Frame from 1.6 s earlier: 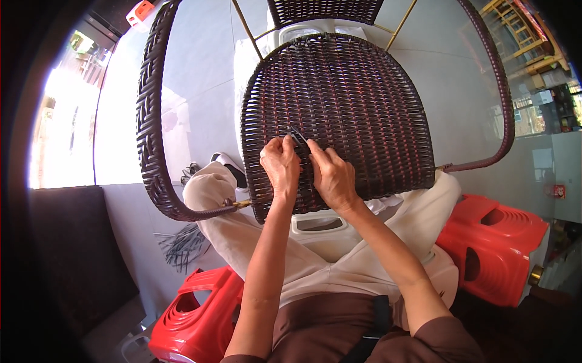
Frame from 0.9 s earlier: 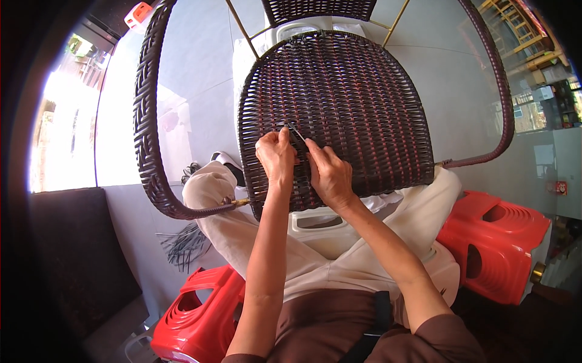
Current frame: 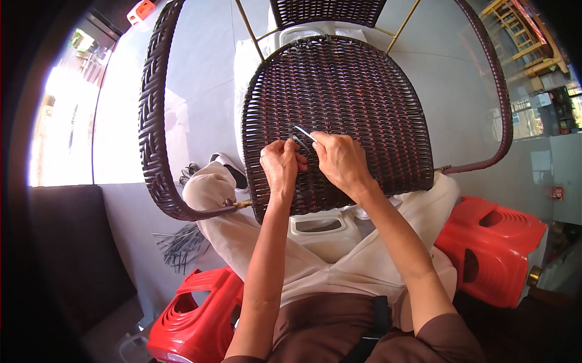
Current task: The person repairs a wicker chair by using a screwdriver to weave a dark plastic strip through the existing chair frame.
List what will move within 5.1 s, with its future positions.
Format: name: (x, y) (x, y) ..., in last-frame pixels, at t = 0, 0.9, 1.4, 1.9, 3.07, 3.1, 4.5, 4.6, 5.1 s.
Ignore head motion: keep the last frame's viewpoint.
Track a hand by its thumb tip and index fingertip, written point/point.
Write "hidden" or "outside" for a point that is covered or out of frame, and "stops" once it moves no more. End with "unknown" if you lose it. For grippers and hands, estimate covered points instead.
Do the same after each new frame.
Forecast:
yellow and black screwdriver: (317, 142) (313, 145) (313, 144) (312, 145) (312, 148) (313, 148) (362, 118) (362, 118) hidden
dark plastic weaving strip: (296, 142) (292, 138) (289, 135) (288, 134) (292, 139) (291, 139) (295, 132) (292, 125) (290, 99)
left hand: (290, 139)/(298, 149) (292, 142)/(289, 125) (290, 140)/(285, 127) (290, 138)/(283, 128) (288, 141)/(292, 145) (288, 141)/(292, 145) (291, 149)/(295, 154) (292, 148)/(295, 151) (291, 143)/(288, 133)
right hand: (317, 143)/(316, 138) (314, 154)/(312, 138) (315, 154)/(313, 139) (314, 155)/(313, 139) (312, 154)/(312, 140) (316, 154)/(317, 138) (297, 99)/(299, 99) (296, 85)/(297, 85) (285, 48)/(289, 48)

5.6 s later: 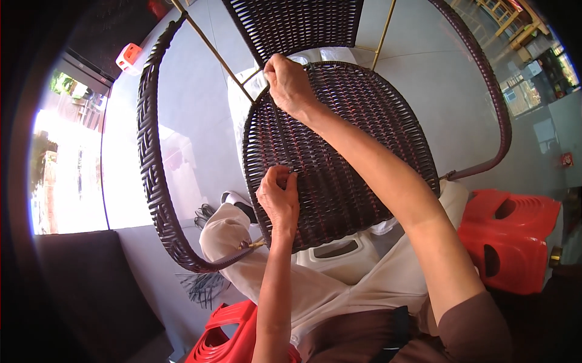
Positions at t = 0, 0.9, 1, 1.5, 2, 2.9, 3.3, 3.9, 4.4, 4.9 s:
yellow and black screwdriver: hidden hidden hidden hidden (355, 146) (319, 172) (316, 170) (313, 177) (308, 178) (307, 177)
dark plastic weaving strip: (282, 136) (270, 125) (266, 127) (265, 124) (286, 170) (289, 169) (289, 169) (288, 169) (285, 167) (284, 164)
left hand: (292, 175)/(286, 172) (278, 163)/(274, 161) (268, 149)/(264, 142) (263, 116)/(277, 118) (282, 173)/(291, 179) (287, 173)/(296, 180) (286, 172)/(296, 180) (284, 172)/(293, 179) (281, 169)/(292, 176) (280, 166)/(289, 173)
right hand: (264, 72)/(269, 73) (247, 69)/(249, 73) (242, 79)/(244, 82) (281, 79)/(284, 79) (358, 158)/(361, 145) (321, 171)/(315, 168) (313, 168)/(312, 168) (310, 178)/(312, 178) (308, 188)/(308, 173) (308, 190)/(309, 174)

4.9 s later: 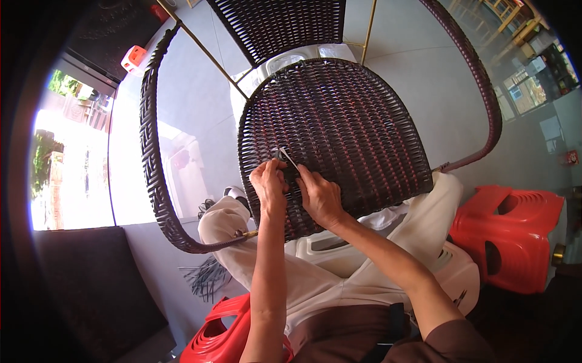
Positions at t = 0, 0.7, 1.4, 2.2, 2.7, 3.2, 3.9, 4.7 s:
yellow and black screwdriver: (298, 169) (299, 170) (306, 164) (302, 163) (301, 164) (300, 164) (304, 166) (304, 159)
left hand: (274, 158)/(283, 165) (276, 154)/(284, 162) (281, 155)/(290, 161) (281, 154)/(291, 160) (281, 148)/(291, 158) (280, 158)/(287, 162) stops
right hand: (300, 181)/(301, 166) (300, 181)/(301, 166) (305, 166)/(310, 166) (305, 173)/(304, 161) (304, 172)/(303, 161) (303, 173)/(303, 165) (305, 171)/(306, 166) (303, 162)/(304, 159)

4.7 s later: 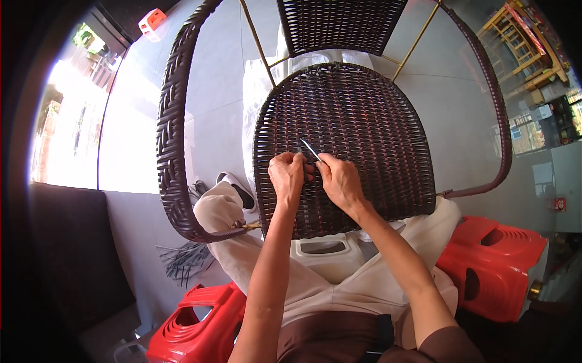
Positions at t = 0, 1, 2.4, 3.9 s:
yellow and black screwdriver: (320, 160) (316, 161) (317, 162) (305, 101)
dark plastic weaving strip: (301, 154) (296, 149) (295, 142) (301, 142)
left hand: (299, 154)/(305, 161) (293, 157)/(292, 137) (299, 147)/(286, 143) (297, 155)/(291, 146)
right hand: (319, 163)/(319, 160) (318, 170)/(318, 159) (318, 169)/(319, 159) (302, 111)/(308, 108)

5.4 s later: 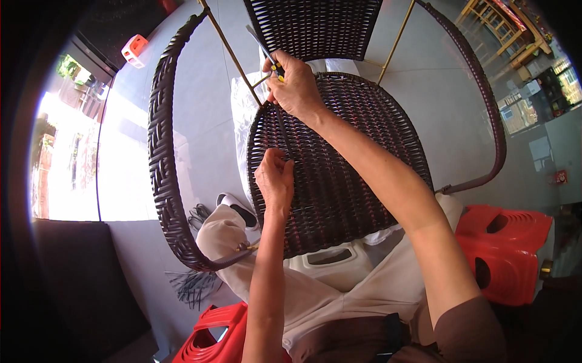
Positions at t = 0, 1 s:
yellow and black screwdriver: (272, 61) (351, 142)
dark plastic weaving strip: (283, 132) (284, 100)
left hand: (290, 163)/(282, 155) (283, 106)/(290, 112)
right hand: (270, 76)/(266, 72) (336, 145)/(338, 141)

